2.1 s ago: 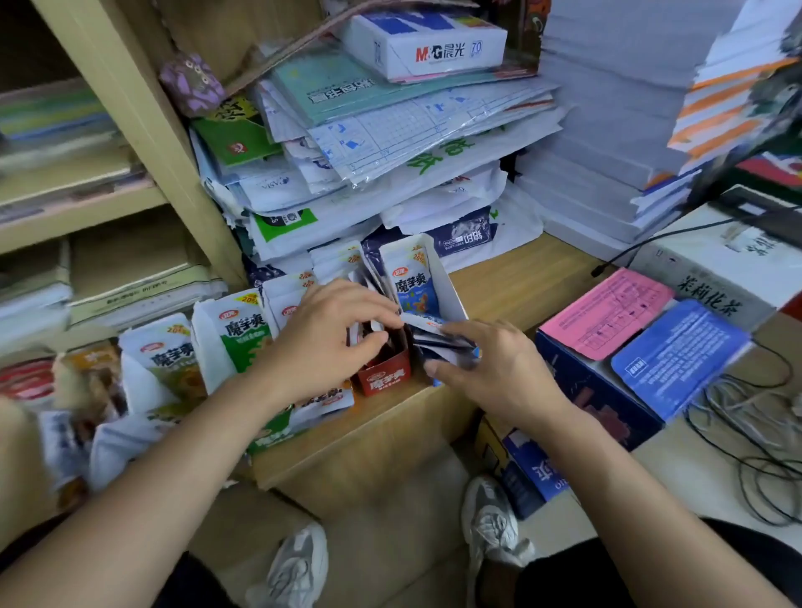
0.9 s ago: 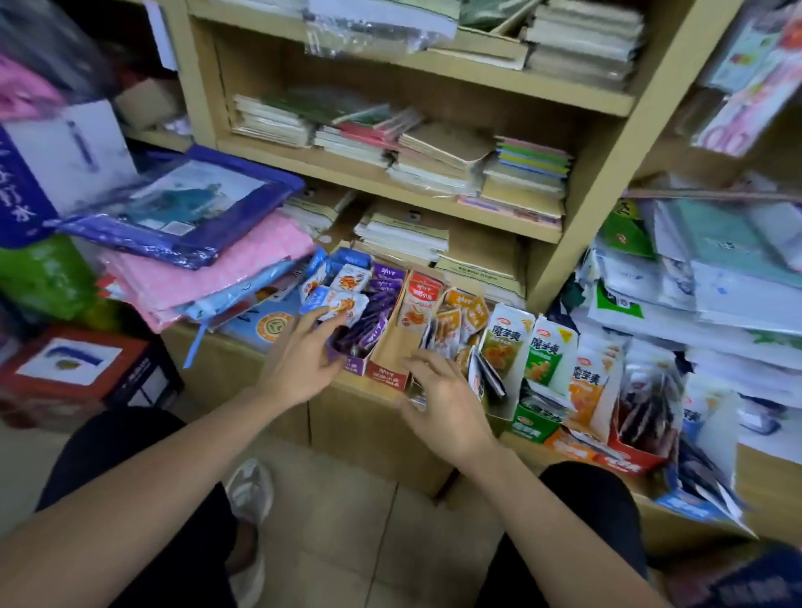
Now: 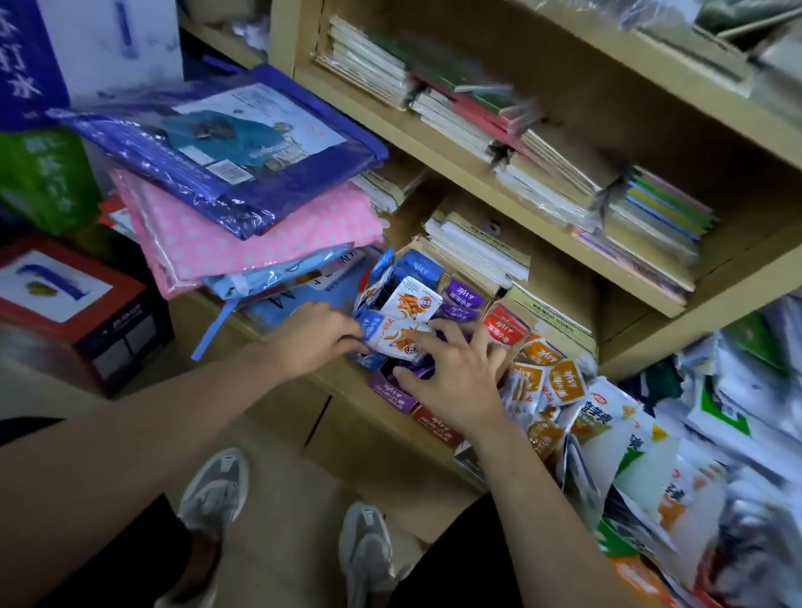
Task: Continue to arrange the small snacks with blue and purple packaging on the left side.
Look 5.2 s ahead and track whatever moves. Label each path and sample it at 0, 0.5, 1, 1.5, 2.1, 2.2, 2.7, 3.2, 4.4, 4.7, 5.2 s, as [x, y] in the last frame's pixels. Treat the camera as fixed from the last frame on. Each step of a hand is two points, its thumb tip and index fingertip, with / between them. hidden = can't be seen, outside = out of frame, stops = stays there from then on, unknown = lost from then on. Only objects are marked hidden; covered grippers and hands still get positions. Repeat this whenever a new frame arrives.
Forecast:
blue and white snack packet: [391, 336] [381, 334] [363, 262] [341, 258] [349, 249] [357, 235] [403, 250] [411, 272] [393, 267] hidden hidden
blue and white snack packet: [410, 307] [410, 307] [391, 347] [378, 356] [434, 269] [449, 274] [471, 261] [480, 265] [422, 278] [406, 279] [398, 278]
blue and white snack packet: hidden hidden hidden hidden hidden hidden hidden hidden [357, 282] [362, 283] [360, 256]
left hand: [365, 347]/[361, 342] [337, 343]/[331, 338] [347, 254]/[345, 247] [326, 247]/[325, 245] [335, 238]/[338, 235] [338, 228]/[342, 218] [387, 234]/[396, 224] [400, 252]/[407, 240] [378, 254]/[386, 241] [380, 269]/[375, 256] [351, 235]/[349, 239]
right hand: [396, 364]/[409, 326] [405, 337]/[403, 329] [399, 317]/[429, 267] [371, 371]/[362, 322] [451, 255]/[454, 266] [470, 261]/[475, 272] [496, 259]/[494, 268] [504, 262]/[503, 267] [445, 275]/[444, 274] [434, 270]/[437, 249] [417, 287]/[414, 280]

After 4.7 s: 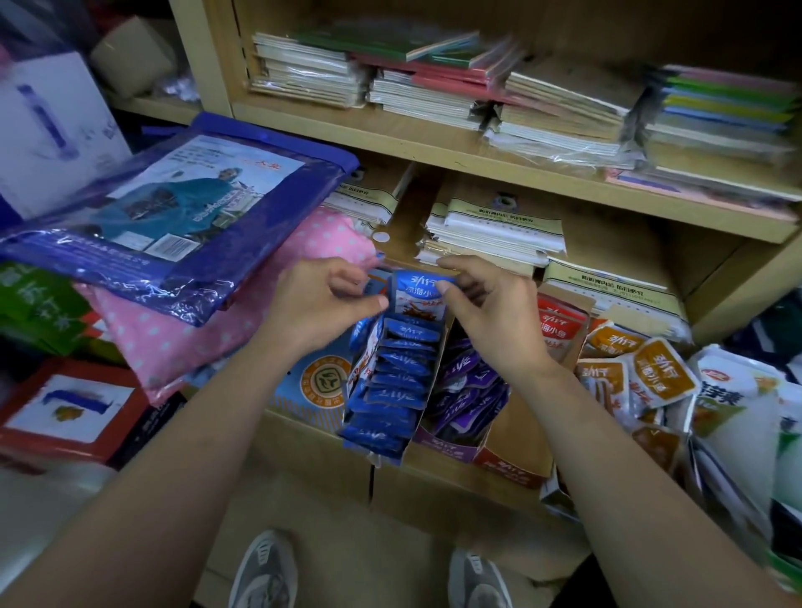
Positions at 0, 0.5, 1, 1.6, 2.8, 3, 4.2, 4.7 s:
blue and white snack packet: [365, 323] [351, 295] [410, 289] [435, 283] [438, 275] [439, 275] [409, 318] [408, 319]
blue and white snack packet: hidden [360, 357] [360, 357] [343, 313] hidden hidden [348, 291] [360, 281]
left hand: [381, 300]/[371, 286] [333, 273]/[332, 279] [395, 281]/[394, 249] [338, 303]/[335, 293] [385, 359]/[361, 331] [377, 379]/[357, 351] [317, 293]/[317, 299] [324, 275]/[320, 264]
right hand: [444, 282]/[441, 256] [432, 307]/[426, 300] [412, 302]/[409, 285] [445, 281]/[444, 282] [457, 273]/[466, 275] [459, 274]/[465, 275] [428, 316]/[425, 303] [419, 327]/[426, 298]

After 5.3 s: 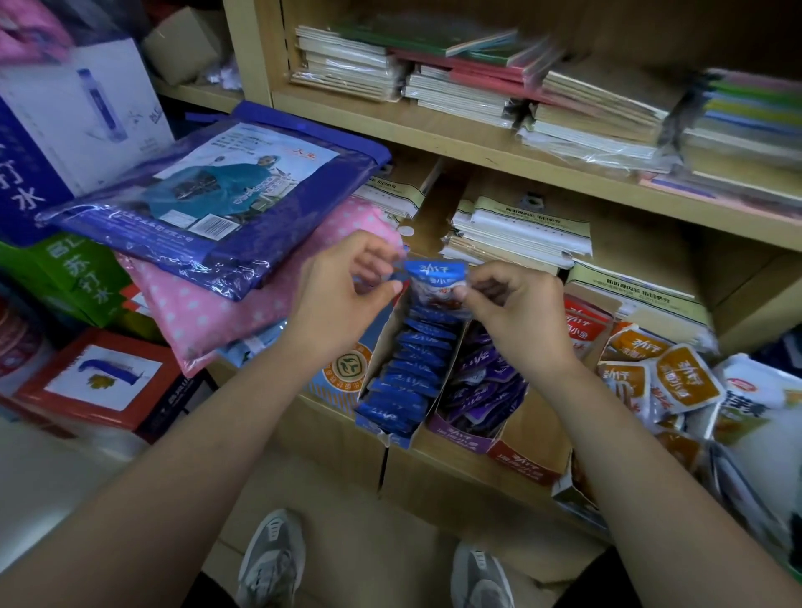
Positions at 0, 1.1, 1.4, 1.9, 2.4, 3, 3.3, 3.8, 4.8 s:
blue and white snack packet: [435, 283] [431, 304] [433, 307] [430, 300] hidden hidden hidden hidden hidden
left hand: [399, 285]/[396, 264] [405, 348]/[410, 339] [405, 346]/[407, 327] [403, 333]/[401, 328] [410, 330]/[416, 318] [401, 317]/[412, 298] [373, 357]/[371, 350] [393, 390]/[411, 351] [382, 366]/[391, 353]
right hand: [461, 286]/[459, 281] [455, 303]/[453, 298] [459, 316]/[454, 299] [452, 315]/[443, 307] [448, 324]/[447, 307] [458, 310]/[453, 300] [425, 375]/[428, 342] [447, 337]/[447, 339] [446, 374]/[437, 354]

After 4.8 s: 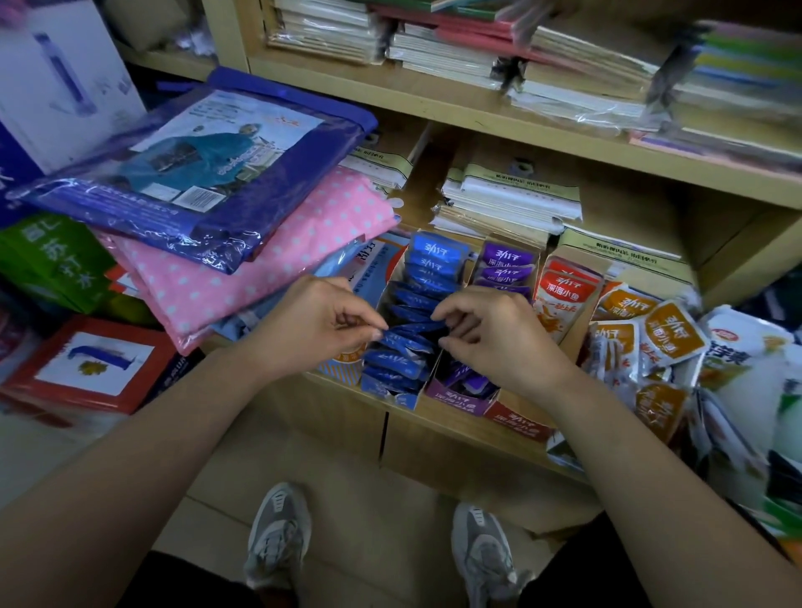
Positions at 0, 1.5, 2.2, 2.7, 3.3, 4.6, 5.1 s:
left hand: [379, 334]/[387, 321] [373, 357]/[374, 340] [381, 367]/[372, 372] [372, 385]/[367, 389] [372, 387]/[361, 397] [380, 365]/[380, 363] [379, 320]/[389, 294]
right hand: [443, 339]/[433, 320] [425, 359]/[426, 315] [434, 338]/[429, 328] [424, 373]/[425, 355] [423, 371]/[421, 370] [424, 347]/[421, 350] [430, 318]/[435, 291]

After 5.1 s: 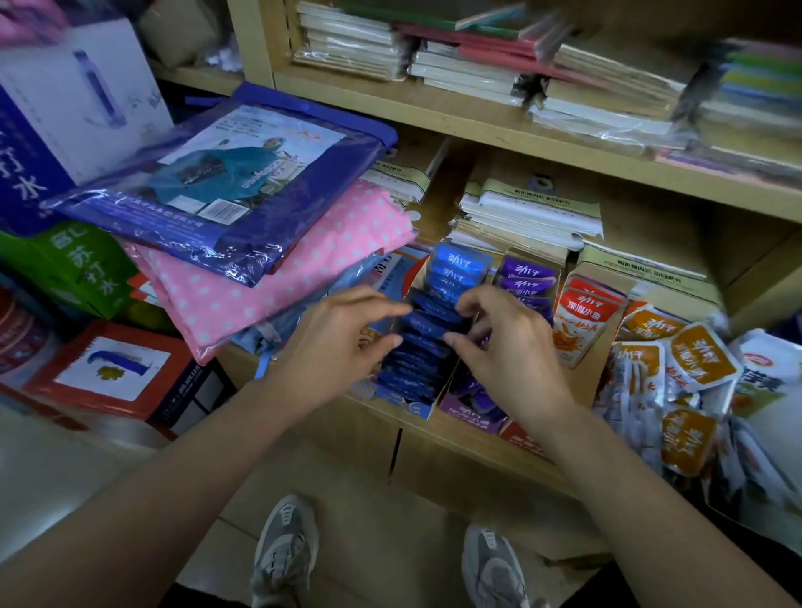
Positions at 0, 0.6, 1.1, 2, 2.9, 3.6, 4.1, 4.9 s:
left hand: [396, 335]/[407, 309] [401, 343]/[410, 339] [403, 311]/[397, 310] [400, 292]/[413, 273] [428, 287]/[435, 272] [424, 267]/[434, 262] [425, 251]/[442, 239] [414, 361]/[405, 298]
right hand: [448, 335]/[454, 308] [459, 328]/[455, 314] [461, 315]/[454, 317] [478, 311]/[476, 288] [477, 295]/[479, 288] [490, 261]/[485, 249] [496, 267]/[488, 250] [424, 333]/[433, 264]

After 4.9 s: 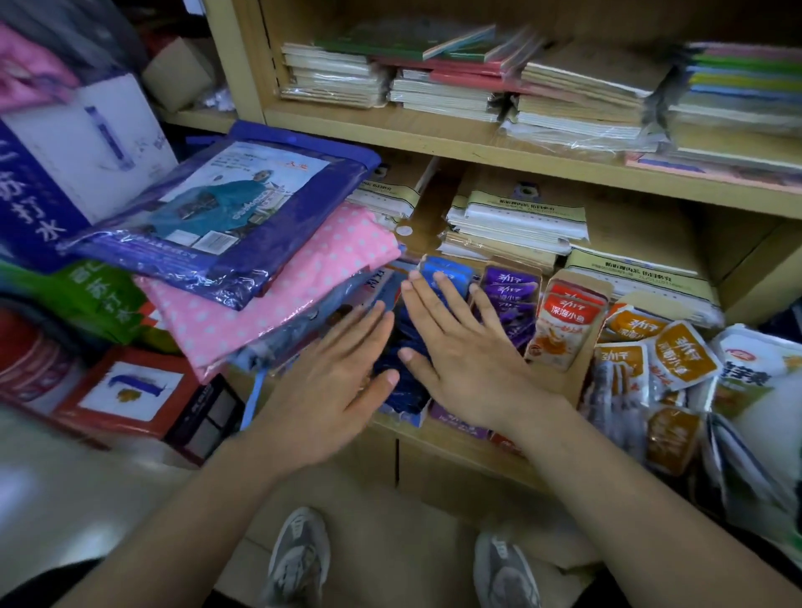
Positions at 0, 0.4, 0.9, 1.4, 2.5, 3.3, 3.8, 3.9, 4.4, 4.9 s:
purple snack packet: hidden hidden hidden hidden [502, 347] [502, 347] [502, 326] [501, 322] [500, 317] [500, 314]
left hand: [392, 372]/[386, 312] [404, 407]/[385, 348] [391, 364]/[382, 326] [479, 322]/[485, 301] [466, 314]/[475, 305] [489, 295]/[499, 286] [503, 328]/[506, 299] [494, 315]/[502, 307] [496, 294]/[498, 292] [491, 324]/[477, 306]
right hand: [403, 345]/[410, 279] [402, 368]/[396, 313] [458, 336]/[452, 282] [539, 323]/[530, 300] [542, 287]/[538, 290] [531, 331]/[534, 312] [514, 312]/[513, 312] [517, 308]/[515, 305] [522, 382]/[511, 368] [512, 319]/[515, 301]

